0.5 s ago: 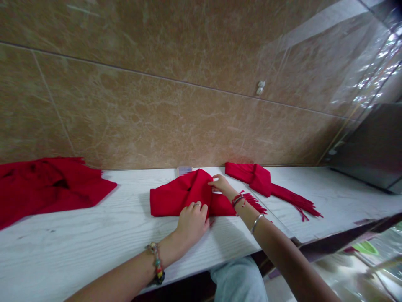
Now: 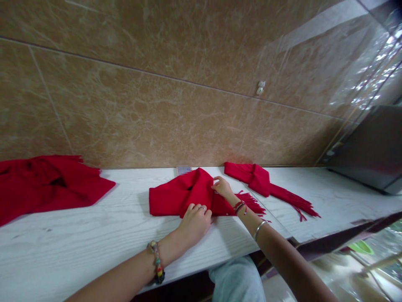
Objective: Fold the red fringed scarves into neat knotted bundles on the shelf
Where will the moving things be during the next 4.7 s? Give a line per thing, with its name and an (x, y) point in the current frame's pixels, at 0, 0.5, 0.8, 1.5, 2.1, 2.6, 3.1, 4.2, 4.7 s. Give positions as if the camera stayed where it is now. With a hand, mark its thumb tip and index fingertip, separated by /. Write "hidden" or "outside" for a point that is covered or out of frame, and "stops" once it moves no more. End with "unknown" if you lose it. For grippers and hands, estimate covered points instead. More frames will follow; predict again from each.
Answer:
red fringed scarf: (198, 191) (197, 189) (197, 199) (208, 195) (269, 164) (256, 173) (255, 175) (257, 169) (260, 169)
left hand: (209, 218)/(208, 218) (209, 218)/(212, 209) (184, 198)/(180, 182) (176, 189)/(175, 183) (242, 161)/(239, 157) (235, 165)/(236, 164) (233, 164)/(231, 162) (234, 167)/(240, 164) (233, 170)/(241, 167)
right hand: (213, 188)/(212, 181) (203, 179)/(201, 175) (201, 170)/(201, 169) (220, 170)/(217, 169) (281, 144)/(282, 144) (260, 157)/(260, 156) (260, 162)/(259, 162) (263, 180)/(257, 173) (269, 188)/(259, 178)

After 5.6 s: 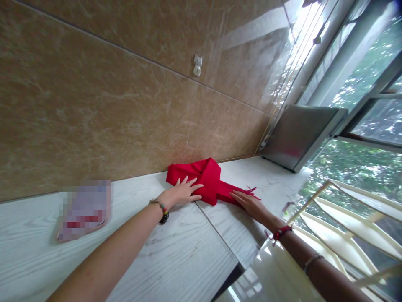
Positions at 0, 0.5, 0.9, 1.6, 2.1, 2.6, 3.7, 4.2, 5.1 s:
red fringed scarf: (209, 178) (212, 177) (211, 178) (208, 179) (197, 185) (190, 181) (194, 183) (189, 180) (198, 179)
left hand: (201, 198)/(204, 186) (211, 198)/(212, 185) (209, 202)/(211, 188) (201, 193)/(198, 180) (172, 177)/(168, 176) (171, 174)/(169, 174) (167, 175)/(168, 169) (172, 178)/(172, 171) (167, 177)/(169, 170)
right hand: (243, 201)/(231, 194) (251, 193)/(247, 185) (260, 210)/(252, 199) (231, 194)/(231, 187) (194, 177)/(193, 171) (175, 162)/(175, 164) (193, 162)/(194, 157) unknown

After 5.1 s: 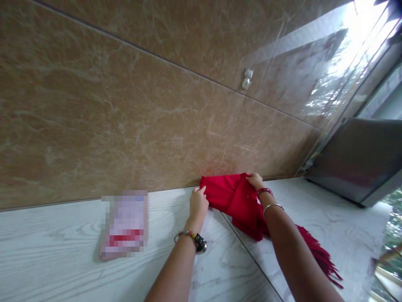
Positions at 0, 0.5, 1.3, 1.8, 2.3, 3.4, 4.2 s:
red fringed scarf: (242, 203) (244, 205) (247, 204) (247, 204) (238, 199) (262, 255) (262, 255)
left hand: (203, 195)/(205, 186) (209, 192)/(208, 183) (226, 205)/(229, 197) (223, 205)/(225, 198) (213, 202)/(214, 190) outside unknown

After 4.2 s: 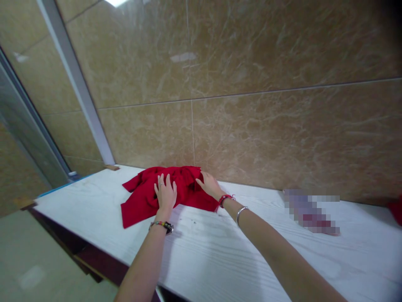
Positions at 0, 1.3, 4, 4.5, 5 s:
red fringed scarf: (195, 191) (309, 218) outside stops
red fringed scarf: (146, 193) (146, 193) (182, 191) (171, 178) (177, 180)
left hand: (173, 183)/(169, 175) (189, 184)/(183, 173) (183, 211)/(169, 191) (172, 190)/(163, 173) (183, 194)/(175, 174)
right hand: (197, 179)/(200, 172) outside/(385, 173) unknown

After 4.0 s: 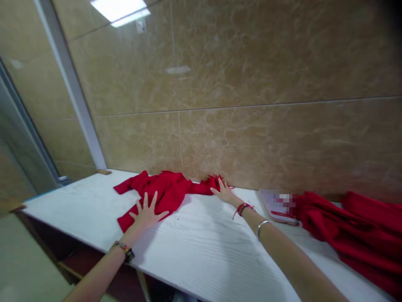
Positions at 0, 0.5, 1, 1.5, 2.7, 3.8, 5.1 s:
red fringed scarf: (345, 235) (345, 235) (345, 235) (380, 241) (310, 238) (314, 249) (334, 256)
red fringed scarf: (166, 190) (158, 179) (163, 181) (185, 183) stops
left hand: (168, 208)/(156, 191) (161, 192)/(153, 176) (169, 194)/(162, 177) (279, 208)/(280, 186) (240, 186)/(238, 182) (268, 200)/(264, 205) (286, 217)/(285, 216)

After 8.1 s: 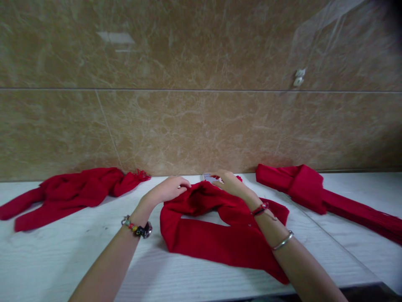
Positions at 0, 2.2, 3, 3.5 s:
red fringed scarf: (220, 228) (163, 208) (157, 211) (172, 196)
left hand: (186, 191)/(191, 194) (148, 185)/(150, 184) (182, 176)/(184, 176) (182, 164)/(183, 165)
right hand: (213, 183)/(208, 178) (209, 199)/(207, 198) (187, 185)/(181, 175) (205, 162)/(205, 164)

